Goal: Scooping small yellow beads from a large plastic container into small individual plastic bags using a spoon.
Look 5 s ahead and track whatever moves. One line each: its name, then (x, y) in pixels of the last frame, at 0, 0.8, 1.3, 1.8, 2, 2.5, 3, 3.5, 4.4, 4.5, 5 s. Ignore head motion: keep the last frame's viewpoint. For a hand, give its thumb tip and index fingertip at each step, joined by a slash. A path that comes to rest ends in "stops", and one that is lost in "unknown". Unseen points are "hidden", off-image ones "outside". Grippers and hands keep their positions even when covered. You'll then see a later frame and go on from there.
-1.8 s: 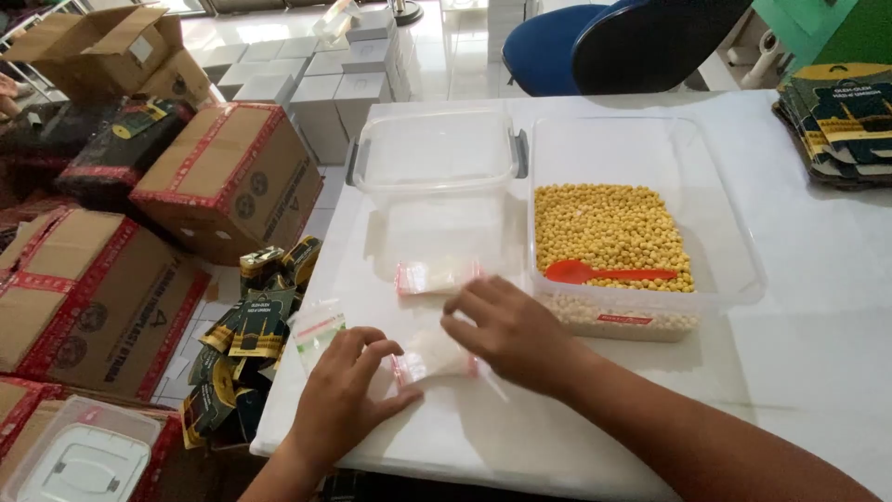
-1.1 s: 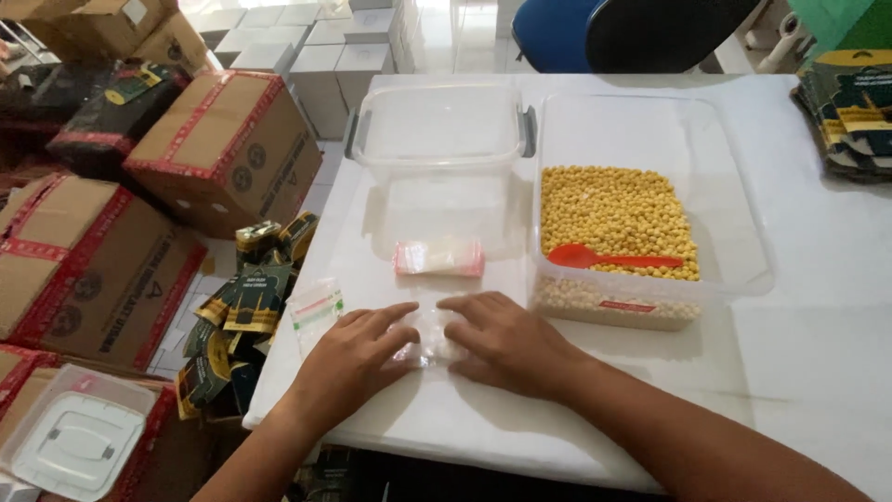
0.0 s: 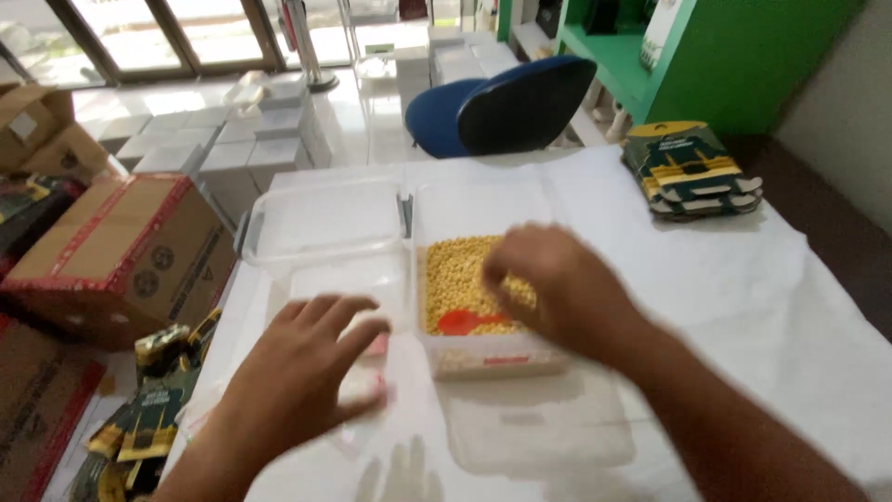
large clear container of yellow beads: (495, 272) (495, 272) (495, 272) (495, 272) (495, 272) (508, 287) (510, 308) stops
small clear zip bag: hidden hidden (441, 248) (475, 241) (464, 274) (463, 273) (462, 260) (466, 238) (481, 242) (485, 240) (478, 231)
left hand: (380, 393)/(385, 332) (333, 403)/(333, 404) (444, 250)/(451, 224) (469, 225)/(472, 210) (470, 261)/(478, 255) (469, 259)/(473, 255) (464, 250)/(477, 208) (475, 247)/(458, 264) (486, 246)/(485, 245) (477, 248)/(477, 248) (491, 256)/(493, 204)
right hand: (495, 288)/(493, 288) (484, 317)/(496, 313) (465, 261)/(460, 232) (468, 265)/(471, 252) (481, 272)/(488, 275) (506, 408)/(523, 392) (480, 250)/(482, 252) (475, 241)/(484, 245) (477, 242)/(492, 256) (489, 234)/(506, 249) (491, 218)/(504, 240)

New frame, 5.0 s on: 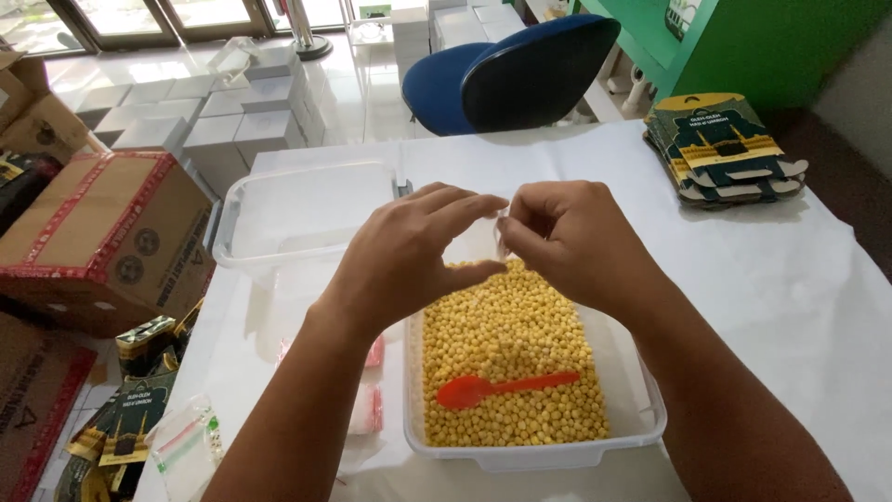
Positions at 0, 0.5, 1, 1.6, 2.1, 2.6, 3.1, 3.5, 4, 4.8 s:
red plastic spoon: (498, 388) (498, 388) (498, 388) (495, 336) (518, 340) (608, 234) (582, 233) (588, 239) (503, 352) (600, 235)
small clear zip bag: (485, 240) (485, 239) (495, 249) (500, 244) (500, 245) (497, 256) (498, 262) (489, 229) (484, 207) (504, 259)
left hand: (500, 270)/(504, 208) (508, 262)/(503, 215) (515, 273)/(514, 230) (509, 270)/(514, 219) (511, 268)/(511, 221) (523, 277)/(517, 236) (524, 290)/(518, 243) (512, 245)/(498, 211) (499, 218)/(487, 186) (530, 291)/(516, 247)
right hand: (501, 225)/(516, 251) (490, 229)/(512, 248) (537, 287)/(533, 288) (525, 331)/(516, 340) (533, 328)/(526, 334) (637, 225)/(636, 241) (609, 218)/(631, 243) (623, 236)/(638, 255) (518, 335)/(521, 348) (630, 229)/(630, 234)

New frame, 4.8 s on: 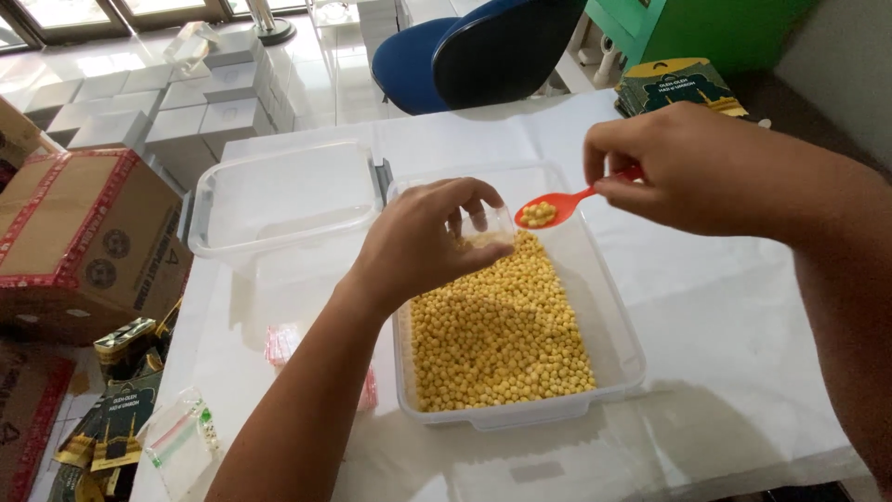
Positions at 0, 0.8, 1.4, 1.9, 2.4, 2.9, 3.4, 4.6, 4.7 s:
red plastic spoon: (577, 197) (552, 235) (506, 305) (575, 223) (562, 192) (570, 190) (561, 192) (497, 334) (497, 334)
small clear zip bag: (486, 226) (477, 200) (469, 185) (476, 218) (479, 225) (479, 226) (480, 231) (477, 216) (475, 219)
left hand: (513, 256)/(497, 214) (489, 202)/(475, 179) (482, 194)/(471, 166) (503, 234)/(488, 205) (507, 249)/(493, 205) (509, 250)/(492, 209) (509, 253)/(494, 214) (496, 224)/(479, 186) (497, 227)/(480, 187)
right hand: (605, 188)/(606, 193) (594, 222)/(584, 239) (518, 287)/(514, 299) (592, 220)/(603, 230) (575, 184)/(589, 198) (581, 185)/(597, 197) (575, 183)/(595, 201) (483, 226)/(506, 228) (480, 221)/(496, 220)

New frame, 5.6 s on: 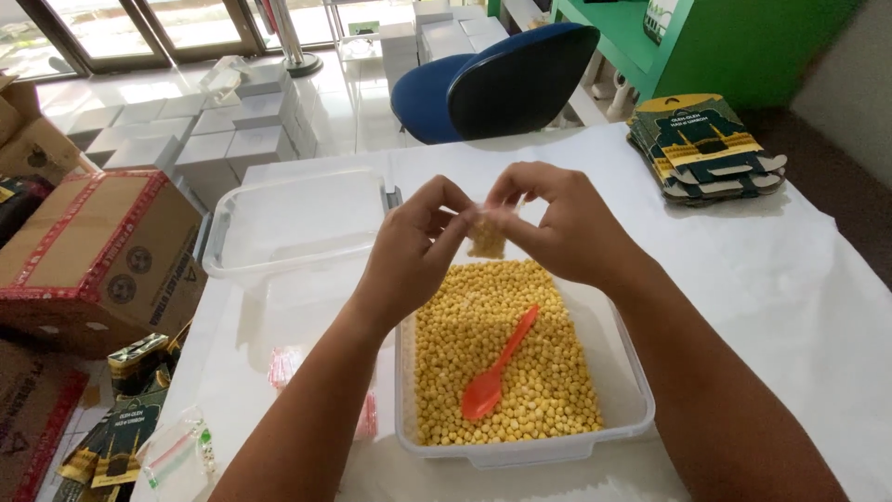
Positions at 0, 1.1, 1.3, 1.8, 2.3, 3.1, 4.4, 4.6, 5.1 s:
small clear zip bag: (486, 233) (467, 217) (451, 206) (336, 218) (351, 234) stops
small clear zip bag: hidden hidden (476, 181) (470, 212) (472, 233) (466, 236) (497, 232) (489, 228) (475, 227)
left hand: (473, 212)/(480, 217) (471, 211)/(469, 209) (451, 189)/(452, 183) (335, 183)/(309, 174) (326, 453)/(327, 427) (322, 423)/(318, 430) (515, 271)/(508, 233) (514, 245)/(510, 220) (459, 225)/(463, 226)
right hand: (491, 212)/(491, 212) (485, 205)/(498, 210) (492, 179)/(505, 209) (484, 208)/(508, 222) (478, 227)/(505, 235) (475, 236)/(496, 238) (513, 237)/(506, 228) (498, 244)/(514, 232) (490, 228)/(487, 238)

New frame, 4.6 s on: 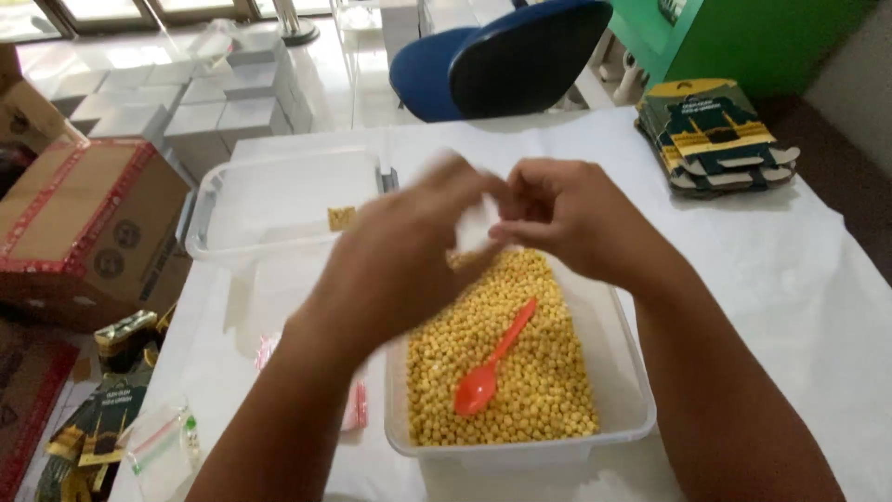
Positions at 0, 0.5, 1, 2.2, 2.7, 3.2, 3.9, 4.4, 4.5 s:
red plastic spoon: (493, 361) (493, 361) (493, 361) (493, 361) (493, 361) (493, 361) (491, 361) (512, 372) (508, 372)
small clear zip bag: (484, 223) (469, 221) (487, 224) (490, 201) (486, 206) (486, 224) (473, 237) stops
left hand: (510, 244)/(507, 216) (452, 218)/(457, 219) (496, 208)/(485, 236) (501, 236)/(494, 184) (504, 227)/(504, 176) (506, 247)/(507, 202) (489, 252)/(482, 224) (494, 257)/(486, 228) (493, 259)/(486, 229)
right hand: (493, 239)/(511, 227) (485, 223)/(482, 234) (479, 221)/(485, 228) (495, 209)/(505, 185) (490, 204)/(499, 177) (481, 209)/(497, 189) (502, 344)/(490, 331) (521, 356)/(522, 358) (519, 366)/(521, 363)

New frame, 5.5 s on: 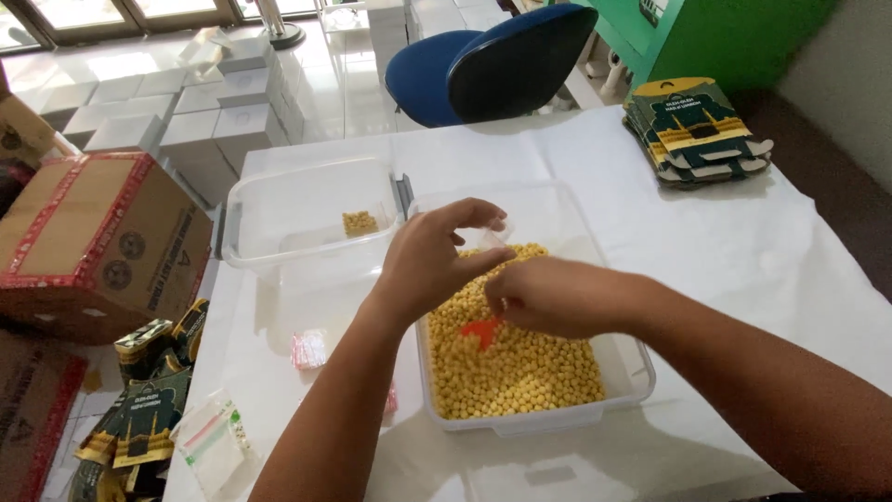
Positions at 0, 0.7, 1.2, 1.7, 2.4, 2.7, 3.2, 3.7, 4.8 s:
red plastic spoon: (492, 323) (569, 247) (553, 240) (550, 222) (508, 324) (544, 280) (559, 237) (557, 234) (529, 306)
small clear zip bag: (491, 237) (478, 264) (481, 267) (478, 262) (479, 222) (474, 246) (481, 265) (480, 265) (480, 245)
left hand: (514, 255)/(504, 219) (505, 278)/(493, 249) (512, 284)/(496, 253) (507, 276)/(492, 249) (502, 238)/(483, 207) (506, 262)/(491, 230) (512, 279)/(496, 243) (511, 271)/(495, 246) (505, 250)/(482, 229)
right hand: (502, 307)/(502, 322) (589, 246)/(584, 254) (575, 232)/(582, 241) (578, 220)/(585, 224) (522, 309)/(512, 317) (566, 272)/(561, 286) (580, 230)/(577, 234) (580, 229)/(575, 236) (558, 305)/(544, 301)

